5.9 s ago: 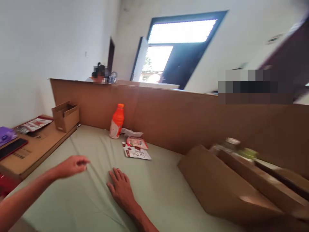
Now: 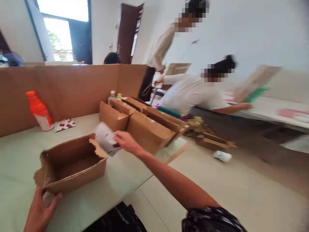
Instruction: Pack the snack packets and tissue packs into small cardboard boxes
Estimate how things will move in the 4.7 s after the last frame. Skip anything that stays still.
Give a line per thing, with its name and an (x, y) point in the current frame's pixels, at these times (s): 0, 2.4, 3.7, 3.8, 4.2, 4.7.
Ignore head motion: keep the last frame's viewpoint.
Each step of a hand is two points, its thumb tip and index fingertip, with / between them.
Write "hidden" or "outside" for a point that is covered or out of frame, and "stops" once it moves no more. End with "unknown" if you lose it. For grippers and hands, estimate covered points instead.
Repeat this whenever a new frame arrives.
small cardboard box with torn flaps: (71, 166) (80, 163) (78, 167) (78, 168) (81, 167) (81, 170)
white and maroon snack packet: (107, 139) (87, 169) stops
white and maroon snack packet: (65, 124) (87, 86) (88, 167) (88, 167) (88, 167) hidden
pink snack packet: hidden (101, 133) (91, 138) (94, 135) (117, 115) (75, 170)
left hand: (56, 192)/(48, 179) (54, 192)/(70, 182) (58, 192)/(73, 175) (58, 191)/(74, 176) (59, 196)/(73, 183) (57, 197)/(72, 181)
right hand: (112, 139)/(114, 141) (95, 108)/(91, 110) (97, 147)/(91, 141) unknown

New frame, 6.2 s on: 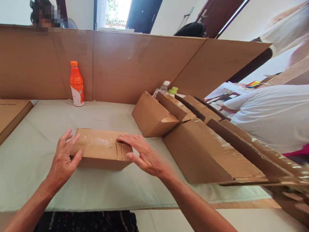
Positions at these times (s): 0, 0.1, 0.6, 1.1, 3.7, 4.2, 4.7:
small cardboard box with torn flaps: (101, 150) (103, 149) (97, 148) (174, 159) (180, 146) stops
left hand: (79, 149)/(81, 137) (79, 150)/(85, 141) (77, 155)/(71, 141) (153, 149)/(151, 137) (87, 155)/(85, 149) unknown
right hand: (127, 154)/(117, 142) (124, 168)/(116, 145) (123, 168)/(121, 149) (188, 187)/(206, 173) (130, 185)/(125, 174) (155, 191)/(152, 184) (307, 183)/(298, 174)

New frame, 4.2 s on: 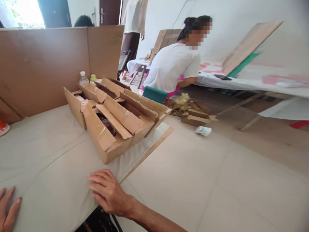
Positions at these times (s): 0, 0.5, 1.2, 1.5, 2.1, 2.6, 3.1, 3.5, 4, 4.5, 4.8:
right hand: (93, 194)/(89, 190) (166, 121)/(165, 116) (163, 114)/(154, 113) unknown

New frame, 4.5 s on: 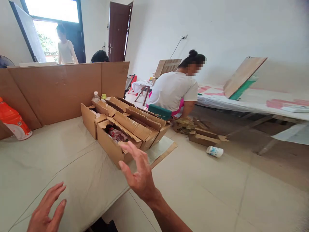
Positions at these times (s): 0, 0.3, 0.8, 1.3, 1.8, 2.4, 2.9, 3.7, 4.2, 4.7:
white and maroon snack packet: hidden hidden hidden hidden hidden (110, 134) (106, 111) (31, 132) stops
pink snack packet: (117, 135) (117, 135) (117, 135) (115, 135) (113, 136) hidden hidden (47, 124) stops
right hand: (123, 159)/(129, 141) (120, 160)/(118, 148) (120, 149)/(115, 147) (116, 138)/(110, 137) (112, 141)/(115, 135) (116, 141)/(115, 136) (105, 111)/(111, 118) (60, 108)/(59, 110) (95, 124)/(94, 120) (102, 117)/(99, 119)

